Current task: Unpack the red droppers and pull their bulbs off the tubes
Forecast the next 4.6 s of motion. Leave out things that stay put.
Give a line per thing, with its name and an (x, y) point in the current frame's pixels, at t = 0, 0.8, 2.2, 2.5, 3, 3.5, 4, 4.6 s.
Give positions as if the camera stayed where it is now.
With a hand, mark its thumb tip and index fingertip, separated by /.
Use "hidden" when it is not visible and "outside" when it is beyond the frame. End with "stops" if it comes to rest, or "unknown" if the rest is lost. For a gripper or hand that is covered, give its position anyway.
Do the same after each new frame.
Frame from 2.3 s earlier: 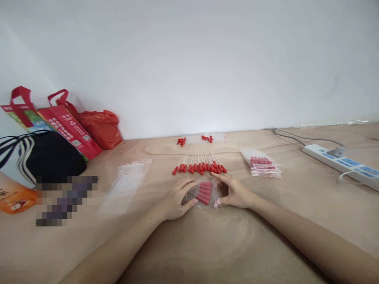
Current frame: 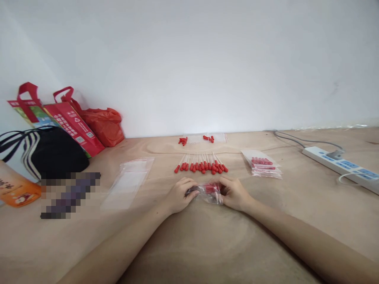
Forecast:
bunch of red-bulb droppers: (211, 189) (230, 181) (225, 164) (225, 164) (225, 164) (225, 164) hidden hidden
bunch of red-bulb droppers: hidden (203, 189) (204, 190) (204, 190) (213, 193) (236, 170) (223, 163) (220, 164)
left hand: (198, 191)/(200, 189) (197, 191)/(199, 190) (198, 200)/(203, 186) (199, 202)/(204, 187) (200, 204)/(205, 185) (200, 207)/(204, 187) unknown
right hand: (215, 193)/(211, 186) (237, 183)/(238, 179) (227, 176)/(226, 175) (214, 193)/(213, 186) (219, 196)/(221, 191) (242, 167)/(242, 165) (225, 158)/(220, 157) (221, 162)/(218, 162)

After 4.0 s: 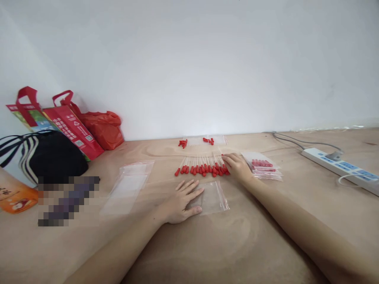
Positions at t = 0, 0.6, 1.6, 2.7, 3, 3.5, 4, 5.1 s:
clear zip bag: (207, 199) (207, 199) (207, 199) (128, 187) (128, 183) (125, 190) stops
clear zip bag: (259, 160) (259, 160) (259, 160) (257, 161) (262, 161) (271, 153) (208, 200) (198, 206)
right hand: (226, 160)/(220, 160) (222, 165)/(218, 164) (223, 166)/(223, 167) (248, 167)/(247, 164) (260, 173)/(259, 161) (283, 154)/(278, 154) (215, 180)/(219, 187) (215, 197)/(215, 182)

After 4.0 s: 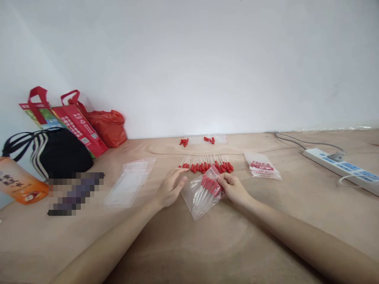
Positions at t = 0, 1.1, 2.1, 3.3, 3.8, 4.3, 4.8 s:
clear zip bag: (204, 192) (195, 203) (193, 205) (198, 199) (199, 198) (198, 200) (199, 201)
left hand: (186, 178)/(189, 172) (210, 189)/(213, 191) (206, 188)/(207, 192) (202, 198)/(205, 184) (203, 211)/(203, 183) (204, 211)/(204, 185) (204, 212)/(205, 188)
right hand: (214, 177)/(218, 184) (214, 194)/(214, 180) (213, 194)/(208, 195) (217, 199)/(214, 199) (211, 201)/(204, 191) (210, 210)/(207, 199) (210, 211)/(210, 201)

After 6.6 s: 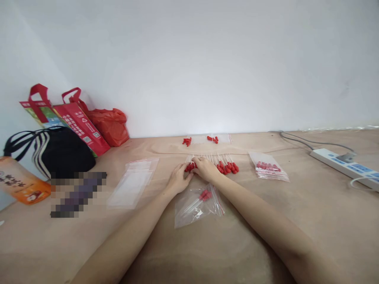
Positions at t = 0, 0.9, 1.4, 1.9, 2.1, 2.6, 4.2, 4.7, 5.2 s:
clear zip bag: (199, 206) (201, 201) (202, 202) (203, 203) (204, 204) (204, 204) (172, 185) (134, 185) (131, 184)
bunch of red-bulb droppers: (198, 201) (201, 199) (202, 198) (205, 204) (213, 202) (222, 199) (230, 165) stops
left hand: (192, 174)/(192, 164) (209, 206)/(210, 189) (213, 219)/(209, 183) (213, 222)/(207, 181) (214, 224)/(208, 185) (214, 224)/(209, 186) (169, 176)/(162, 174) (129, 179)/(121, 180) (132, 181)/(140, 174)
right hand: (193, 170)/(192, 164) (216, 199)/(214, 193) (213, 203)/(209, 193) (215, 207)/(216, 200) (222, 208)/(223, 198) (230, 205)/(231, 198) (231, 163)/(229, 161) (262, 171)/(259, 165) (273, 167)/(268, 169)

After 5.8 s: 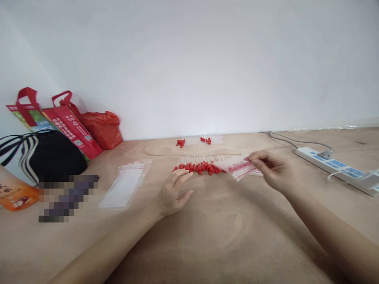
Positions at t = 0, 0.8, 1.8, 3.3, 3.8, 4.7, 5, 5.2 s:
clear zip bag: (236, 165) (195, 201) (196, 204) (193, 207) (194, 199) (196, 196) stops
left hand: (190, 191)/(193, 175) (201, 214)/(199, 200) (204, 188)/(206, 173) (210, 198)/(207, 203) (202, 189)/(209, 192) (197, 197)/(201, 188) stops
right hand: (252, 162)/(251, 164) (216, 181)/(218, 184) (210, 201)/(209, 187) (211, 206)/(206, 201) (216, 200)/(217, 204) (209, 205)/(207, 198) (215, 199)/(208, 193) (211, 199)/(206, 193)

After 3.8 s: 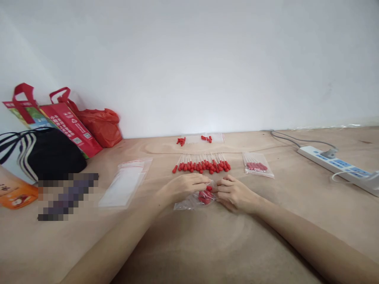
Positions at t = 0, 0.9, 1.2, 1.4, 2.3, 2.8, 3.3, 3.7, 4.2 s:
clear zip bag: (195, 199) (197, 196) (199, 194) (199, 194) (202, 194) stops
bunch of red-bulb droppers: hidden (201, 195) (205, 192) (209, 193) (224, 187) (243, 156) (235, 162) (235, 163) (232, 163)
left hand: (203, 188)/(210, 191) (198, 197)/(202, 187) (198, 199)/(203, 187) (198, 199)/(203, 187) stops
right hand: (218, 200)/(218, 204) (210, 205)/(208, 197) (216, 199)/(209, 192) (212, 198)/(207, 192) (231, 191)/(228, 186) (246, 159)/(247, 154) (237, 166)/(231, 161) (240, 170)/(234, 162) (219, 190)/(218, 187)

